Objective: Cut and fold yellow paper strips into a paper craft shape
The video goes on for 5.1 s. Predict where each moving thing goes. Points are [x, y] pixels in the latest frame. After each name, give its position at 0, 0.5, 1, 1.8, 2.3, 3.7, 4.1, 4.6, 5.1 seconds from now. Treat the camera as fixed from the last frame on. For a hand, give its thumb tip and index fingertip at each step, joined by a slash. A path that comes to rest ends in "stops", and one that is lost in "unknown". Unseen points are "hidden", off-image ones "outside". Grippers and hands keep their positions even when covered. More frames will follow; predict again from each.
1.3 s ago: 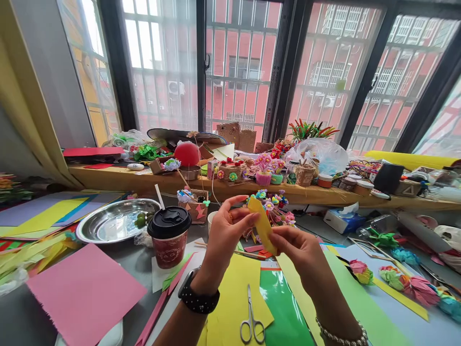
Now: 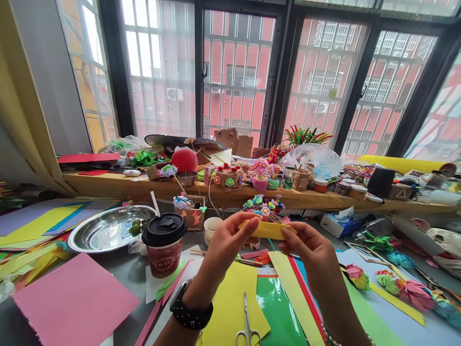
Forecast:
folded yellow paper strip with pointed ends: [267, 231] [268, 246] [272, 259] [264, 245] [267, 242] [274, 264] [275, 264] [265, 249] [257, 247]
left hand: [261, 221]/[263, 221] [269, 237]/[266, 232] [273, 245]/[273, 253] [266, 233]/[264, 240] [270, 236]/[268, 241] [278, 250]/[273, 262] [278, 248]/[273, 262] [270, 237]/[266, 249] [261, 236]/[257, 245]
right hand: [285, 231]/[283, 228] [280, 233]/[275, 238] [272, 236]/[268, 241] [271, 238]/[266, 245] [274, 238]/[271, 244] [273, 236]/[272, 247] [273, 236]/[273, 246] [275, 234]/[267, 243] [265, 248]/[262, 256]

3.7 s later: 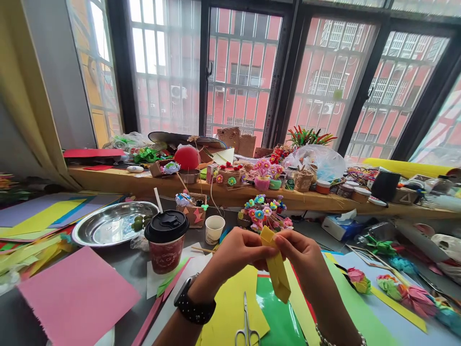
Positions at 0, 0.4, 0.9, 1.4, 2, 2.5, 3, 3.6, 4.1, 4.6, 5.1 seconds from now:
folded yellow paper strip with pointed ends: [276, 264] [276, 264] [267, 249] [258, 246] [257, 236] [263, 236] [265, 239] [259, 238] [256, 236] [269, 262] [268, 263]
left hand: [281, 250]/[274, 262] [281, 248]/[275, 262] [272, 237]/[268, 249] [263, 236]/[259, 245] [261, 225]/[254, 236] [269, 236]/[264, 242] [273, 239]/[265, 247] [266, 237]/[259, 243] [262, 233]/[258, 236] [277, 262]/[268, 265] [276, 262]/[271, 263]
right hand: [275, 236]/[274, 247] [275, 236]/[275, 246] [277, 234]/[269, 243] [267, 248]/[264, 256] [265, 240]/[263, 250] [272, 239]/[270, 248] [271, 245]/[272, 251] [265, 250]/[261, 255] [264, 250]/[265, 263] [276, 242]/[274, 249] [272, 236]/[281, 252]

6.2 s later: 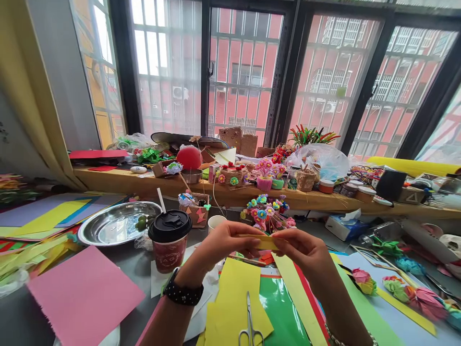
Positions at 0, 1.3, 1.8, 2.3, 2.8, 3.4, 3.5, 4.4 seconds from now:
folded yellow paper strip with pointed ends: [264, 242] [267, 238] [278, 232] [280, 239] [272, 225] [261, 227] [260, 226] [257, 228]
left hand: [263, 242]/[266, 238] [268, 242]/[269, 237] [271, 232]/[272, 231] [279, 248]/[281, 260] [262, 222]/[260, 228] [246, 211]/[250, 219] [245, 210]/[249, 219] [263, 227]/[259, 231]
right hand: [277, 242]/[274, 240] [277, 241]/[277, 234] [285, 231]/[286, 228] [288, 231]/[289, 231] [287, 230]/[284, 239] [274, 240]/[273, 254] [275, 241]/[273, 253] [278, 247]/[273, 245]

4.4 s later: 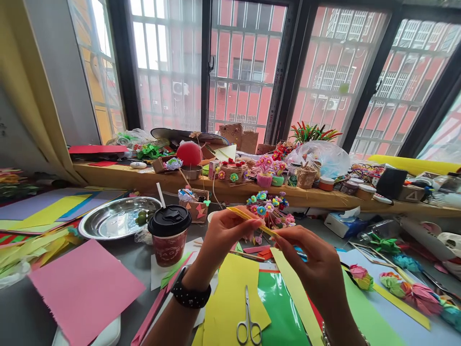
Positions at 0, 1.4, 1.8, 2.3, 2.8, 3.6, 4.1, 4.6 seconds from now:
folded yellow paper strip with pointed ends: [256, 223] [227, 243] hidden hidden hidden [210, 250] stops
rectangular yellow paper piece: [246, 310] [246, 310] [239, 315] [243, 283] [267, 241] [267, 216] [260, 223] [281, 245]
left hand: [261, 222]/[257, 226] [218, 240]/[224, 246] [212, 248]/[215, 247] [230, 248]/[228, 251] [267, 242]/[258, 248] [269, 223]/[275, 227] [261, 213]/[268, 223] [275, 238]/[267, 258]
right hand: [276, 242]/[271, 240] [251, 290]/[247, 278] outside/[231, 302] [240, 286]/[244, 276] [269, 229]/[266, 223] [281, 231]/[277, 212] [266, 240]/[258, 216] [288, 226]/[280, 221]

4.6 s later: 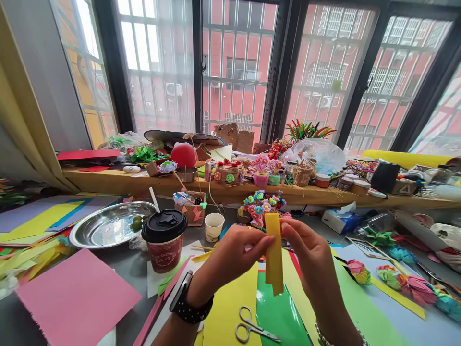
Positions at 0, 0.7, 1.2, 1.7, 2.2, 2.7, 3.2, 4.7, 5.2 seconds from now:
rectangular yellow paper piece: [274, 253] [284, 255] [290, 260] [290, 265] [263, 235] [261, 235] [260, 233] [265, 250] [262, 252]
left hand: [272, 239]/[265, 260] [287, 242]/[284, 252] [291, 244]/[291, 256] [295, 254]/[291, 261] [262, 224]/[262, 230] [260, 225]/[260, 230] [260, 223]/[258, 229] [262, 247]/[267, 248] [259, 246]/[263, 249]
right hand: [285, 227]/[277, 222] [288, 226]/[282, 228] [290, 225]/[286, 233] [288, 227]/[286, 238] [270, 240]/[268, 249] [268, 239]/[269, 250] [264, 238]/[262, 246] [269, 246]/[267, 259] [268, 244]/[265, 256]

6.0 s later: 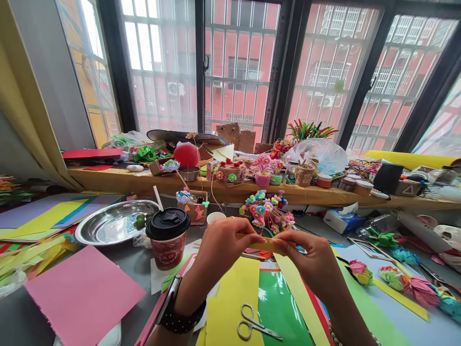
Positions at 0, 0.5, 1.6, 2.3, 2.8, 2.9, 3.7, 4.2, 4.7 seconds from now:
rectangular yellow paper piece: [267, 245] [270, 239] [279, 231] [278, 233] [281, 239] [276, 245] [273, 264] stops
left hand: [262, 236]/[256, 243] [260, 229]/[254, 237] [268, 230]/[267, 231] [270, 227]/[269, 231] [274, 226]/[270, 235] [271, 223]/[268, 233] [278, 235]/[278, 244] [278, 236]/[283, 242] [275, 235]/[277, 244]
right hand: [275, 239]/[271, 248] [281, 236]/[278, 244] [286, 230]/[280, 230] [285, 231]/[281, 236] [282, 231]/[277, 238] [277, 235]/[273, 244] [278, 232]/[274, 234] stops

